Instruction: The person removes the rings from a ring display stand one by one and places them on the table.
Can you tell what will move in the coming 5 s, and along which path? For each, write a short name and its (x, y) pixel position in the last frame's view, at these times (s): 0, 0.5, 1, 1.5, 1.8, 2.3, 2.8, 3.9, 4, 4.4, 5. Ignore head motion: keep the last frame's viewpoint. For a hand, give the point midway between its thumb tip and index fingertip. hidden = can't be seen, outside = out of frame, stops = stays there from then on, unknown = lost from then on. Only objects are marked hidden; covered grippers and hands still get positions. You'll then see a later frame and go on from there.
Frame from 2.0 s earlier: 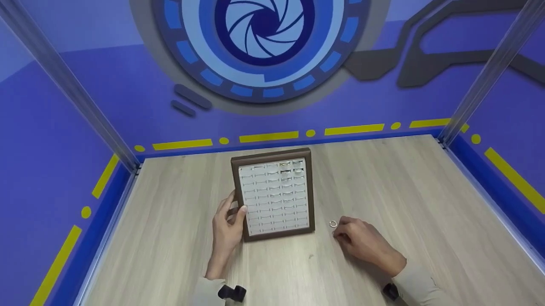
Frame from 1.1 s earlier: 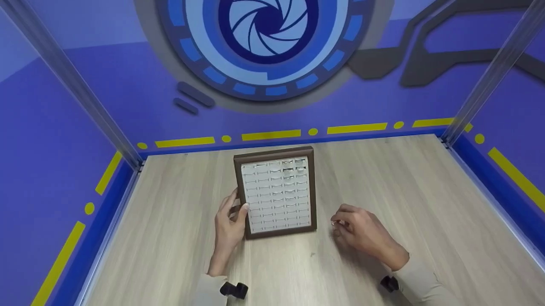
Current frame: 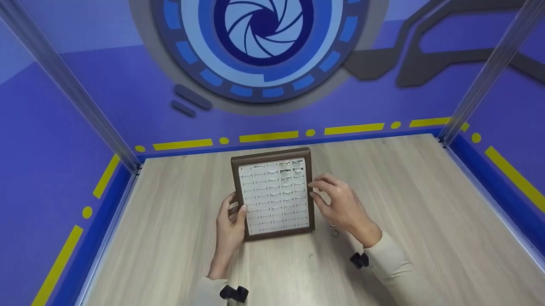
dark metal ring: (298, 170) (298, 170) (298, 170) (299, 168) (299, 169) (299, 170) (299, 170) (303, 172) (303, 173) (313, 180) (324, 189)
right hand: (313, 193) (307, 181) (300, 174) (302, 172) (302, 172) (302, 174) (304, 174) (307, 177) (308, 178) (317, 186) (327, 198)

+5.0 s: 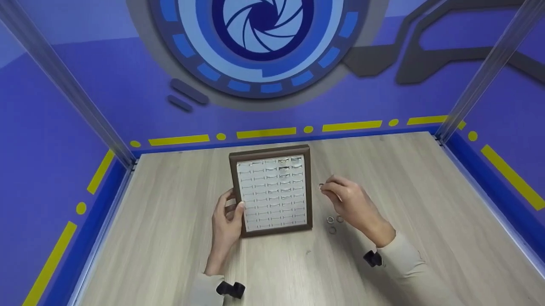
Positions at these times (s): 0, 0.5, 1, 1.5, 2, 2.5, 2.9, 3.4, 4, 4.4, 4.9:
dark metal ring: (322, 186) (328, 196) (334, 210) (338, 220) (340, 227) stops
right hand: (325, 195) (331, 204) (339, 218) (343, 227) (344, 233) (344, 234) (344, 234) (344, 232) (341, 225) (337, 212) (319, 191)

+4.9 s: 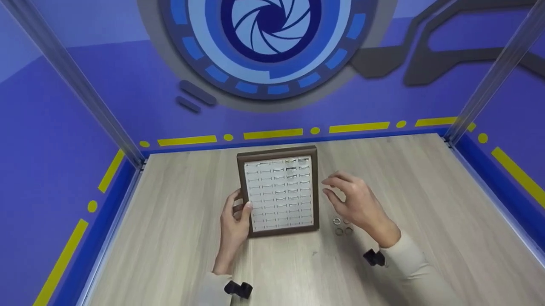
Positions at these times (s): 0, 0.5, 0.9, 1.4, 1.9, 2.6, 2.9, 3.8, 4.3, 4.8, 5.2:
shiny silver ring: (303, 160) (303, 160) (303, 160) (302, 159) (303, 159) (303, 160) (303, 162) (316, 179) (329, 190) (340, 199) (346, 205)
right hand: (326, 192) (310, 178) (306, 169) (303, 166) (305, 166) (305, 167) (307, 169) (320, 187) (333, 198) (344, 206) (351, 214)

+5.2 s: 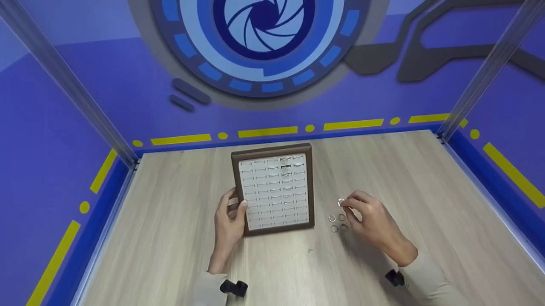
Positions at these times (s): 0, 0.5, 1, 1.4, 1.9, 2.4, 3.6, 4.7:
shiny silver ring: (341, 202) (348, 211) (352, 220) (352, 226) (353, 227) (353, 228) hidden hidden
right hand: (346, 211) (351, 220) (354, 226) (355, 231) (356, 232) (356, 232) (340, 212) (301, 188)

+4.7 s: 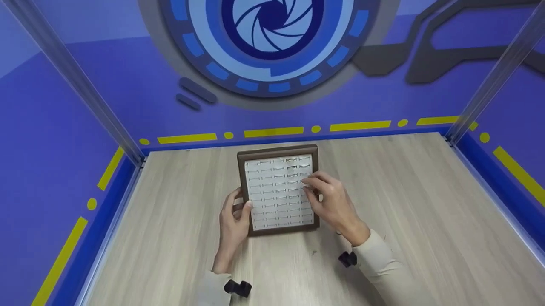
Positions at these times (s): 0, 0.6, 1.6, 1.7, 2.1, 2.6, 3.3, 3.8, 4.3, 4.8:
small silver ring: (293, 174) (291, 176) (292, 175) (293, 175) (295, 177) (304, 186) (317, 203) (328, 215) (335, 230) (339, 237)
right hand: (307, 190) (293, 182) (296, 181) (296, 182) (299, 184) (308, 190) (323, 209) (333, 222) (340, 236) (344, 243)

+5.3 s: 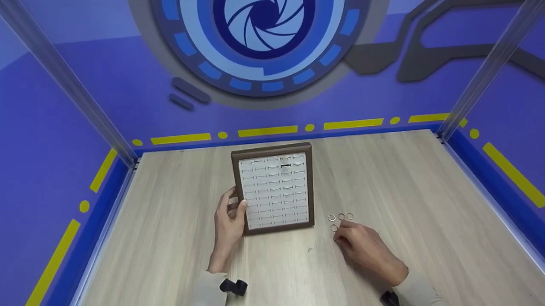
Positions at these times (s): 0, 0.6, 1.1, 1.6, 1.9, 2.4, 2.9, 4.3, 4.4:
right hand: (339, 243) (339, 243) (336, 239) (326, 223) (316, 215) (304, 200) (295, 183) (287, 170) (286, 170)

